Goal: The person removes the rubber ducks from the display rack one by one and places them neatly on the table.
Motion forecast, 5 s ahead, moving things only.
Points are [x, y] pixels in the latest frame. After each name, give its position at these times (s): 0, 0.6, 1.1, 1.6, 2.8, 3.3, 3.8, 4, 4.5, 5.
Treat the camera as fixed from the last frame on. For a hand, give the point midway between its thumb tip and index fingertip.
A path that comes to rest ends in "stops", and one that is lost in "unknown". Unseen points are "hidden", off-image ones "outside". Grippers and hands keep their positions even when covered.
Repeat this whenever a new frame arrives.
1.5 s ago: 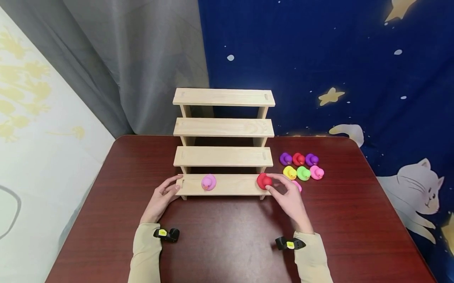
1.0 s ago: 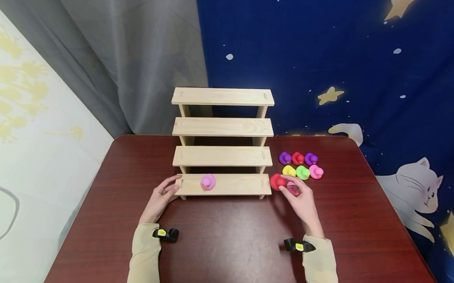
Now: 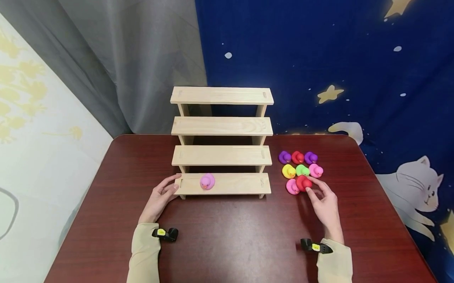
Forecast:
right hand: [304, 183] [311, 187] [310, 187] [310, 184] [266, 179] [241, 178] [223, 183] [217, 183] [203, 181] [200, 182]

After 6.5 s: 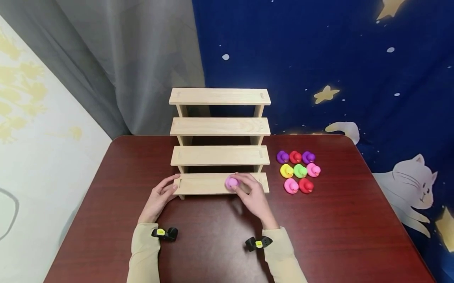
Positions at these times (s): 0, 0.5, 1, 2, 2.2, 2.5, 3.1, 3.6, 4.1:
light pink rubber duck: [232, 183] [241, 181] [252, 183] [283, 182] [289, 183] [300, 180] [313, 180] [322, 181] [322, 184]
right hand: [228, 181] [238, 179] [249, 181] [281, 183] [288, 181] [298, 180] [313, 180] [323, 179] [323, 182]

